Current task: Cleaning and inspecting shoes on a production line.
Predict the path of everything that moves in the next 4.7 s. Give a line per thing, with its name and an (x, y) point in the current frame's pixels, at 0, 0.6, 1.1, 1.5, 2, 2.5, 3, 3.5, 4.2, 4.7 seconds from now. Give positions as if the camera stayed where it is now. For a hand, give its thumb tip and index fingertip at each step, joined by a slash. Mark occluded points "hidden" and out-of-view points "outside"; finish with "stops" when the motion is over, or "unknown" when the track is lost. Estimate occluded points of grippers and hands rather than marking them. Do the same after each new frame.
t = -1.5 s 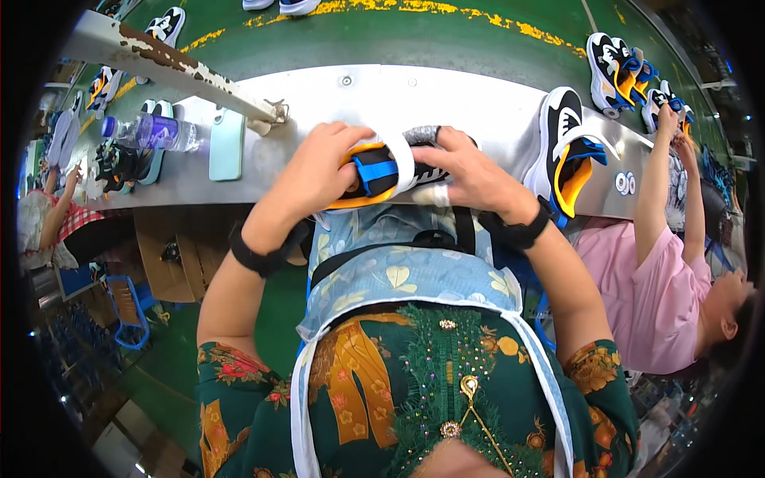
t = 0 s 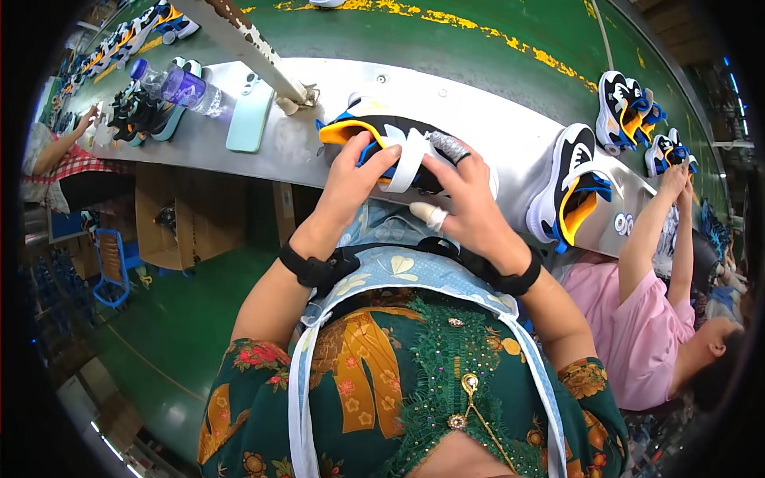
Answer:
black and white sneaker with yellow lining: (406, 155) (405, 170) (403, 172) (405, 170) (376, 124) (455, 114) stops
black and white sneaker with yellow lining: (569, 185) (569, 185) (569, 185) (569, 185) (569, 185) (481, 173) (463, 177) (467, 173) (487, 176) (486, 179)
left hand: (392, 151)/(396, 138) (382, 152)/(389, 141) (382, 146)/(387, 143) (387, 147)/(389, 141) (324, 114)/(335, 108) (491, 185)/(509, 158) (458, 204)/(478, 202) (451, 231)/(451, 222) (486, 190)/(502, 173) (487, 188)/(500, 181)
right hand: (424, 206)/(423, 154) (414, 147)/(410, 144) (404, 125)/(405, 119) (407, 121)/(412, 108) (562, 257)/(577, 237) (465, 261)/(464, 245) (476, 218)/(492, 177) (512, 195)/(500, 176) (521, 200)/(509, 199) (491, 221)/(481, 221)

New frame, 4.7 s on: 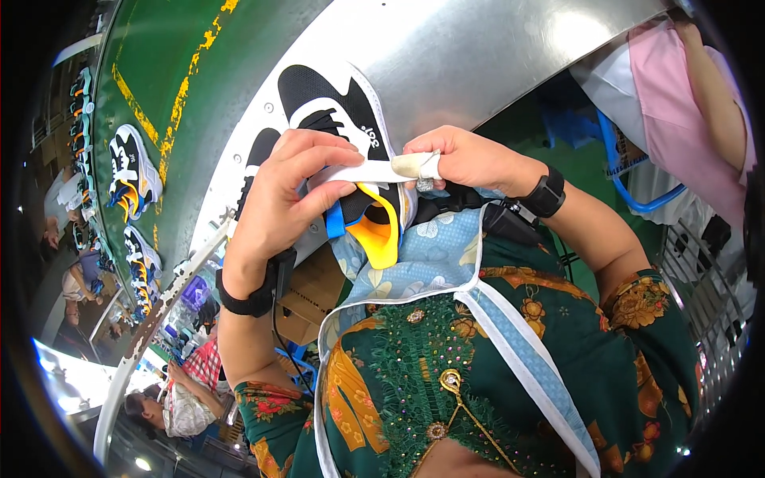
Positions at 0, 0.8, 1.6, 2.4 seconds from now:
black and white sneaker with yellow lining: (350, 161) (370, 143) (387, 145) (386, 149)
left hand: (346, 189)/(353, 162) (381, 210)/(350, 186) (335, 161)/(328, 153) (311, 154)/(326, 161)
right hand: (415, 169)/(401, 186) (314, 51)/(292, 38) (324, 74)/(309, 70) (305, 92)/(309, 80)

